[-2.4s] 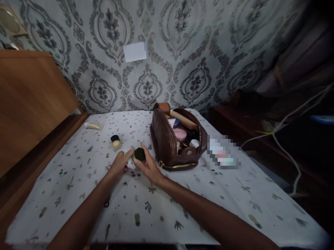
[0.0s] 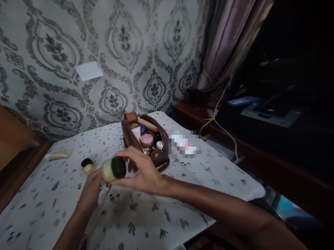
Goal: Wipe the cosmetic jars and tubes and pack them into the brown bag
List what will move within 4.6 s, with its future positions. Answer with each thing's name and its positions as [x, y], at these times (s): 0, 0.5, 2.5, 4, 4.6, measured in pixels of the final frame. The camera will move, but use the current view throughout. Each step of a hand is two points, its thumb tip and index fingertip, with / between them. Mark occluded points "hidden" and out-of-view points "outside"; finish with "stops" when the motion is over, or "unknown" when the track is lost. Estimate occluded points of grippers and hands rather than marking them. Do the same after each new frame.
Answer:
pale green jar with dark lid: [114, 169] [150, 125] hidden hidden hidden
white wipe: [132, 167] [146, 158] [100, 183] hidden hidden
right hand: [110, 183]/[114, 157] [148, 133]/[149, 120] unknown

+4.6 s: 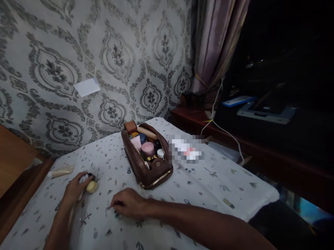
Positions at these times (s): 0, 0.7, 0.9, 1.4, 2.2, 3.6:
small dark jar with black lid: [91, 177] [94, 179] [117, 191] [120, 201] [117, 200] [123, 192]
white wipe: hidden [87, 182] [111, 195] [114, 195] [116, 188] [119, 192]
left hand: [91, 175]/[88, 174] [95, 180]/[92, 176] [116, 191]/[116, 184] [110, 186]/[114, 188] [113, 186]/[115, 195] [116, 192]/[121, 184]
right hand: [115, 208]/[108, 208] [113, 208]/[108, 187] [114, 203]/[110, 182] [113, 214]/[114, 198] [115, 214]/[112, 180] [112, 209]/[114, 190]

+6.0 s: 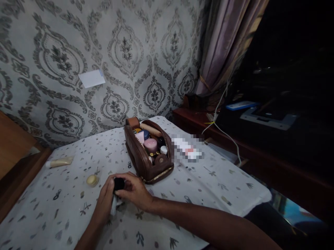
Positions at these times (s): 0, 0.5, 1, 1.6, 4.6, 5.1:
small dark jar with black lid: [119, 184] [118, 188] [116, 190] [116, 192] [137, 128] [136, 128]
white wipe: [113, 205] [112, 207] [107, 205] hidden [127, 195] [95, 180]
left hand: [113, 177]/[121, 176] [109, 177]/[116, 183] [111, 176]/[109, 187] [117, 190]/[121, 183] [124, 187]/[124, 200] [101, 174]/[105, 174]
right hand: [114, 195]/[113, 177] [112, 202]/[112, 180] [113, 205]/[110, 183] [112, 198]/[116, 191] [139, 131]/[144, 136] [120, 207]/[131, 217]

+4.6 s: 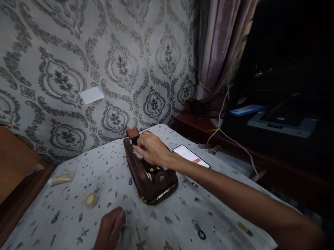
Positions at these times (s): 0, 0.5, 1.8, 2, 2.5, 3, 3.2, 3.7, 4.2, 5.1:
cream tube with white cap: [61, 180] [61, 180] [58, 187] [91, 205] [109, 202] [101, 233] [97, 241] [94, 231] [106, 218] [110, 218]
white wipe: [124, 221] [90, 203] [52, 193] [82, 208] [93, 215] [111, 204] [97, 200] [90, 202] [105, 199] [110, 211]
left hand: [121, 211]/[121, 227] [96, 196]/[101, 195] [67, 185]/[60, 188] [95, 200]/[95, 198] [87, 200]/[95, 199] [104, 210]/[110, 197] [93, 203]/[99, 199] [87, 202]/[93, 196] [105, 213]/[113, 194] [105, 210]/[116, 195]
right hand: [135, 146]/[141, 152] [113, 241]/outside [109, 233]/[110, 232] [101, 220]/[100, 200] [110, 204]/[109, 199] [101, 226]/[100, 221] [96, 237]/[94, 233] [95, 238]/[96, 225] [107, 214]/[107, 209] [110, 210]/[113, 207]

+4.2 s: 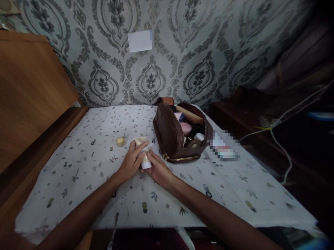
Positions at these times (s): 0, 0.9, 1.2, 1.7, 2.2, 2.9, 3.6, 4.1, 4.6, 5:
cream tube with white cap: [144, 154] [144, 157] [148, 151] [138, 159] [142, 158] [145, 162] [147, 166] [156, 151] [244, 148] [318, 89]
white wipe: [144, 142] [145, 152] [152, 158] [134, 142] [136, 144] [135, 144] [144, 150] [136, 165] [153, 163] [169, 102]
left hand: [144, 151]/[149, 142] [143, 149]/[149, 143] [148, 155]/[155, 150] [131, 141]/[136, 139] [135, 145]/[137, 145] [134, 146]/[137, 144] [141, 152]/[145, 150] [140, 146]/[144, 145] [161, 146]/[159, 152] [171, 95]/[170, 99]
right hand: [146, 152]/[142, 149] [146, 151]/[146, 150] [148, 152]/[149, 149] [143, 157]/[139, 159] [144, 154]/[143, 150] [145, 153]/[142, 151] [145, 150]/[142, 153] [155, 149]/[152, 139] [196, 142]/[190, 146] [296, 98]/[271, 106]

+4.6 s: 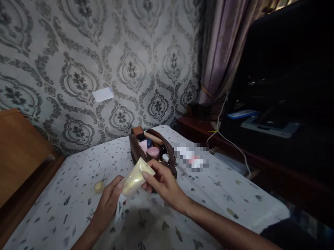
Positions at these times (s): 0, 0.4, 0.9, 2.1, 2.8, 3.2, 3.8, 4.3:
cream tube with white cap: [136, 178] [172, 129] [171, 119] [141, 125] [143, 122] [142, 123] [138, 130] [137, 137]
white wipe: [120, 203] [132, 136] hidden hidden [126, 140] [127, 140] [129, 140] [126, 136]
left hand: [123, 182]/[127, 188] [131, 130]/[133, 133] unknown
right hand: [142, 171]/[144, 175] [182, 126]/[181, 130] [178, 116]/[178, 120] [144, 121]/[143, 122] [146, 119]/[147, 119] [146, 119]/[146, 120] [141, 128]/[140, 129] [140, 135]/[137, 136]

